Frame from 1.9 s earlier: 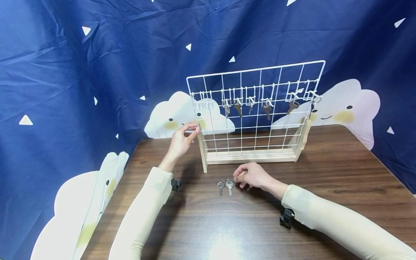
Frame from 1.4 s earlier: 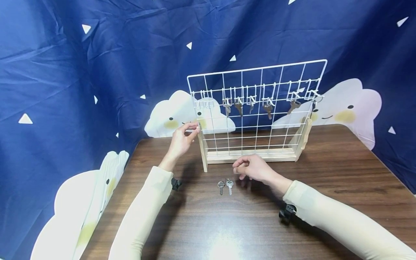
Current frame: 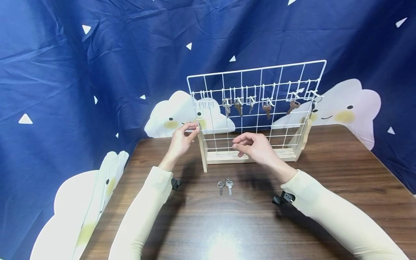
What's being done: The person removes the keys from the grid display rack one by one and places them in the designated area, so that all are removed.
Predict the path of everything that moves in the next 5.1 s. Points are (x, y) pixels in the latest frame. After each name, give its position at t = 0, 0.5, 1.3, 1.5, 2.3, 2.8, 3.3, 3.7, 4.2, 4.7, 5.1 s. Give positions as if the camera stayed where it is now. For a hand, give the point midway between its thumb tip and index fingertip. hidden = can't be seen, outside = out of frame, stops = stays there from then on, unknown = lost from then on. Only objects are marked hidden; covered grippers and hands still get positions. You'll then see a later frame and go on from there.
right hand: (238, 144) (238, 136) (238, 124) (237, 120) (235, 114) (233, 112) (233, 109) (232, 110) (234, 111) (236, 115) (238, 116)

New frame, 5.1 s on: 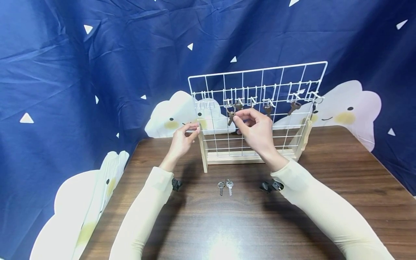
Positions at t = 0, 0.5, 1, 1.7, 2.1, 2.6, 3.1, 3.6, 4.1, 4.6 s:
silver key with ring: (231, 117) (233, 118) (233, 130) (235, 142) (236, 150) (238, 163) (238, 171) (237, 180) (238, 184) (239, 186)
right hand: (239, 116) (242, 117) (241, 126) (242, 138) (243, 146) (245, 158) (245, 167) (244, 176) (245, 180) (246, 181)

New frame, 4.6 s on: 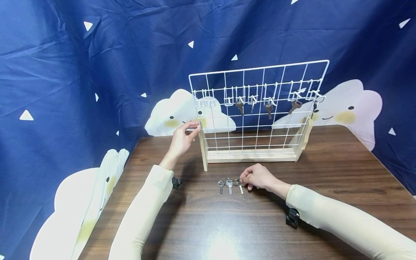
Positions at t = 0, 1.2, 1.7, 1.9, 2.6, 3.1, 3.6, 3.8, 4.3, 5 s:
right hand: (246, 180) (249, 171) (249, 162) (249, 160) (249, 145) (248, 137) (249, 129) (248, 126) (247, 116) (247, 109)

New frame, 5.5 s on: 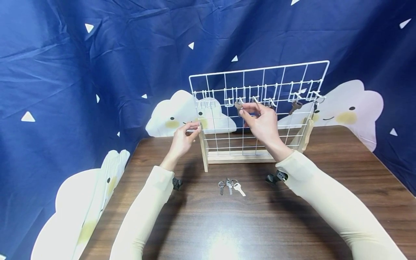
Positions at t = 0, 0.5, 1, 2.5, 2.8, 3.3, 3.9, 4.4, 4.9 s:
silver square-headed key with ring: (239, 108) (238, 108) (239, 110) (243, 115) (245, 116) (245, 118) (248, 128) (248, 136) (248, 144)
right hand: (245, 108) (244, 107) (244, 107) (250, 113) (252, 114) (252, 116) (254, 125) (255, 134) (255, 142)

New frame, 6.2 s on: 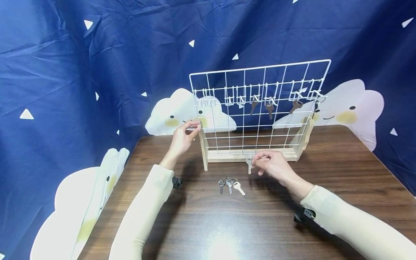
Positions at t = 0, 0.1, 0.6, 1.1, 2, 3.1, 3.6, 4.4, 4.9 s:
silver square-headed key with ring: (250, 164) (250, 166) (248, 174) (248, 182) stops
right hand: (257, 162) (257, 164) (257, 171) (255, 178) (257, 181) (257, 167) (258, 156) (260, 141) (261, 129)

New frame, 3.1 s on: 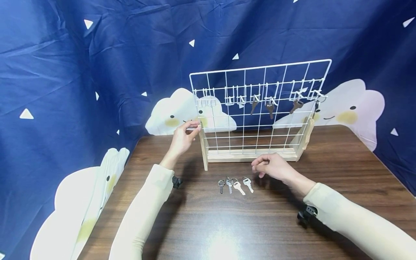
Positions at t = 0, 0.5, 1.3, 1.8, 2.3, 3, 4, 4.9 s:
right hand: (257, 167) (258, 156) (261, 141) (261, 129) (260, 121) (260, 111) (260, 108) (258, 106)

